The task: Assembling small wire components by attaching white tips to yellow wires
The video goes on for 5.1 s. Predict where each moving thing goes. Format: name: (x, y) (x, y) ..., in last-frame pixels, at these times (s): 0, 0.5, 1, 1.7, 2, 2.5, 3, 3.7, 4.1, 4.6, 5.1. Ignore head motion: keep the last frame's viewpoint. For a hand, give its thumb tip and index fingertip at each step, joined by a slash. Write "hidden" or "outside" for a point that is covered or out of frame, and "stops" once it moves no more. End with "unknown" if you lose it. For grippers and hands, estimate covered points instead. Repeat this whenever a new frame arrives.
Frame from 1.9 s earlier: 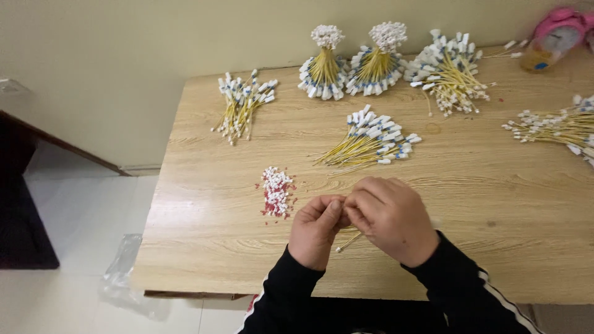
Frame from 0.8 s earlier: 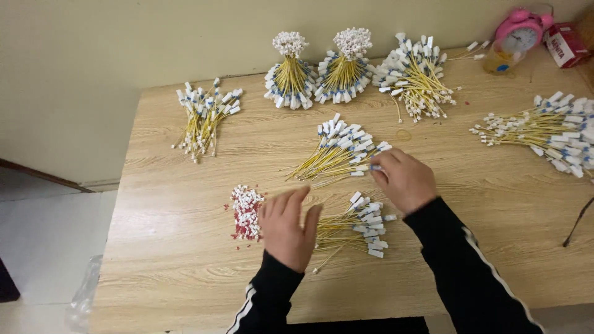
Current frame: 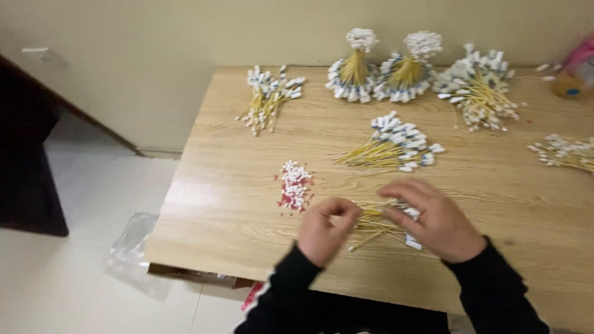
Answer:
yellow wire with white and blue connector: (379, 204) (385, 204) (397, 202) (396, 196) (401, 203) (397, 204) (395, 198) (398, 196) (403, 197) (403, 203) (402, 202)
small white plastic tip: hidden hidden hidden (353, 182) (363, 196) (364, 198) (362, 192) (363, 192) (366, 193) (368, 194) (364, 197)
left hand: (358, 213)/(360, 207) (355, 218)/(350, 207) (310, 179)/(307, 175) (348, 181)/(351, 175) (356, 195)/(364, 190) (358, 196)/(365, 191) (351, 191)/(358, 186) (353, 191)/(360, 186) (356, 191)/(362, 185) (361, 193)/(366, 188) (359, 197)/(363, 193)
right hand: (385, 207)/(375, 192) (379, 202)/(376, 204) (375, 199)/(374, 199) (377, 192)/(376, 191) (374, 198)/(375, 201) (376, 195)/(377, 200) (373, 192)/(368, 191) (380, 192)/(382, 198) (383, 189)/(385, 199) (380, 190)/(384, 197) (372, 200)/(377, 199)

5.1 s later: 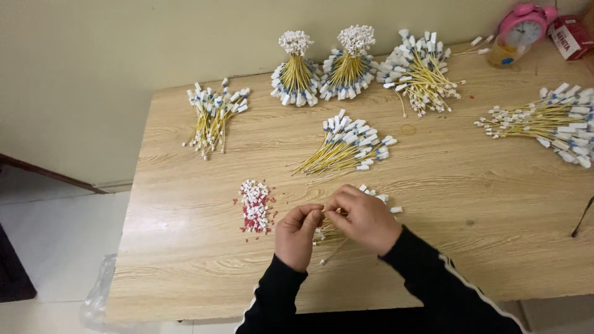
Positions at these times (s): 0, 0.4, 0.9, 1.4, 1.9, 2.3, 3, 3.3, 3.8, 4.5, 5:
yellow wire with white and blue connector: (338, 175) (337, 175) (336, 177) (338, 199) (338, 230) (342, 229) (353, 214) (349, 213) (354, 219) stops
left hand: (319, 211)/(322, 206) (317, 219)/(317, 213) (328, 189)/(318, 170) (306, 215)/(310, 215) (320, 240)/(320, 246) (321, 240)/(320, 241) (269, 209)/(264, 206) (286, 207)/(284, 202) (325, 219)/(323, 212) (312, 217)/(312, 205) (317, 219)/(319, 209)
right hand: (330, 214)/(335, 212) (361, 174)/(360, 164) (355, 173)/(352, 166) (369, 191)/(369, 189) (327, 239)/(329, 239) (324, 234)/(325, 238) (330, 216)/(330, 217) (325, 213)/(323, 212) (328, 225)/(325, 220) (334, 222)/(335, 220) (334, 224)/(334, 227)

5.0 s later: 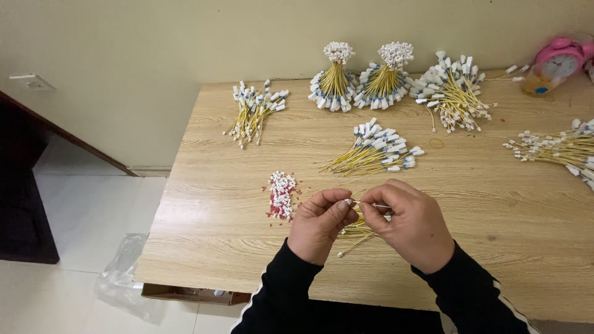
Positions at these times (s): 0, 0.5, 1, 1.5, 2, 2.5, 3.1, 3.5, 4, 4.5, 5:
yellow wire with white and blue connector: hidden hidden hidden hidden hidden hidden (368, 171) (369, 173) (365, 185) (355, 193) (365, 209)
left hand: (345, 204)/(347, 195) (348, 205)/(349, 198) (340, 201)/(344, 194) (344, 204)/(346, 197) (346, 206)/(347, 198) (353, 206)/(353, 200) (340, 211)/(341, 211) (340, 201)/(343, 198) (373, 190)/(375, 187) (327, 200)/(329, 198) (350, 222)/(350, 219)
right hand: (364, 203)/(364, 205) (356, 203)/(359, 206) (359, 209)/(355, 207) (361, 204)/(362, 206) (363, 202)/(364, 209) (361, 200)/(365, 206) (399, 169)/(400, 169) (389, 173)/(389, 174) (379, 188)/(378, 188) (378, 193)/(372, 185) (364, 201)/(361, 201)

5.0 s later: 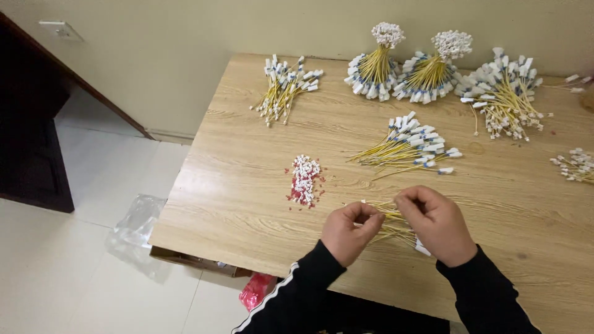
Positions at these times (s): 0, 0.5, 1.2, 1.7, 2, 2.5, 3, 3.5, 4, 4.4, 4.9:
yellow wire with white and blue connector: (401, 209) (413, 205) (418, 200) (430, 199) (429, 208) (429, 209) (424, 206) (427, 205) (426, 206) stops
small white plastic tip: hidden hidden hidden (366, 174) (382, 191) (385, 195) (383, 192) (385, 193) (384, 194) (387, 196) (387, 191)
left hand: (380, 219)/(380, 215) (317, 169)/(315, 162) (316, 165)/(313, 165) (363, 177)/(368, 164) (376, 192)/(383, 185) (379, 195)/(383, 192) (375, 194)/(379, 189) (378, 193)/(381, 193) (378, 194)/(383, 191) (378, 197)/(381, 195) (375, 188)/(379, 181)
right hand: (399, 199)/(396, 199) (394, 193)/(393, 191) (395, 192)/(394, 189) (403, 192)/(403, 193) (410, 204)/(412, 205) (417, 200)/(416, 205) (412, 197)/(413, 205) (422, 196)/(421, 205) (418, 197)/(419, 207) (415, 197)/(415, 206) (405, 212)/(397, 200)

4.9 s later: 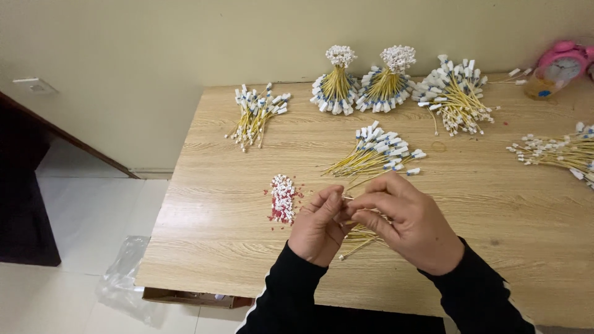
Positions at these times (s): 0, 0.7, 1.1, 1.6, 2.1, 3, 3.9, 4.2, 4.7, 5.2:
yellow wire with white and blue connector: (376, 206) (384, 201) (385, 201) (384, 211) (378, 215) (376, 223) hidden hidden hidden hidden
yellow wire with white and blue connector: (383, 173) (383, 173) (383, 173) (383, 173) (381, 171) (386, 190) (377, 210) (379, 209) (380, 207) (382, 205)
left hand: (337, 197)/(340, 189) (338, 201)/(343, 196) (344, 203)/(345, 200) (344, 208)/(344, 204) (340, 214)/(340, 210) (348, 200)/(351, 201) (332, 212)/(334, 204) (294, 194)/(288, 186) (299, 189)/(292, 186) (299, 182)/(296, 179)
right hand: (357, 215)/(349, 205) (364, 202)/(365, 204) (366, 200)/(368, 204) (357, 212)/(363, 209) (407, 176)/(408, 168) (426, 184)/(419, 177) (368, 194)/(365, 197) (362, 197)/(361, 198) stops

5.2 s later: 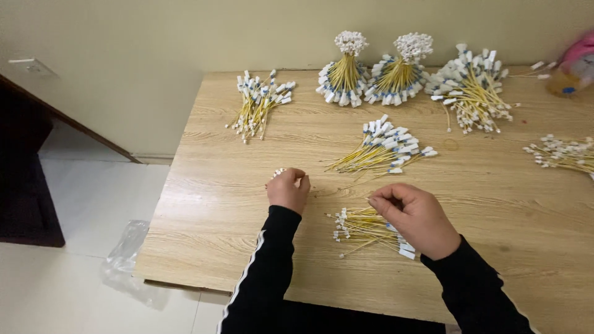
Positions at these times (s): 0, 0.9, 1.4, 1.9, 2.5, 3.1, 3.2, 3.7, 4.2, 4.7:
yellow wire with white and blue connector: (394, 212) (393, 224) (393, 223) (393, 220) (395, 220) (395, 220) (395, 220) (394, 221) (394, 217) (397, 215)
left hand: (305, 178)/(302, 176) (351, 210)/(357, 202) (354, 210)/(360, 203) (353, 207)/(361, 203) (353, 208)/(360, 202) (355, 208)/(363, 203) (355, 208)/(362, 203) (359, 211)/(365, 206) (351, 201)/(358, 199) (352, 205)/(359, 201)
right hand: (373, 201)/(373, 201) (371, 217)/(373, 221) (373, 217)/(375, 221) (371, 214)/(372, 220) (373, 215)/(376, 218) (375, 214)/(378, 219) (375, 213)/(377, 219) (374, 213)/(376, 218) (374, 214)/(368, 213) (376, 211)/(380, 217)

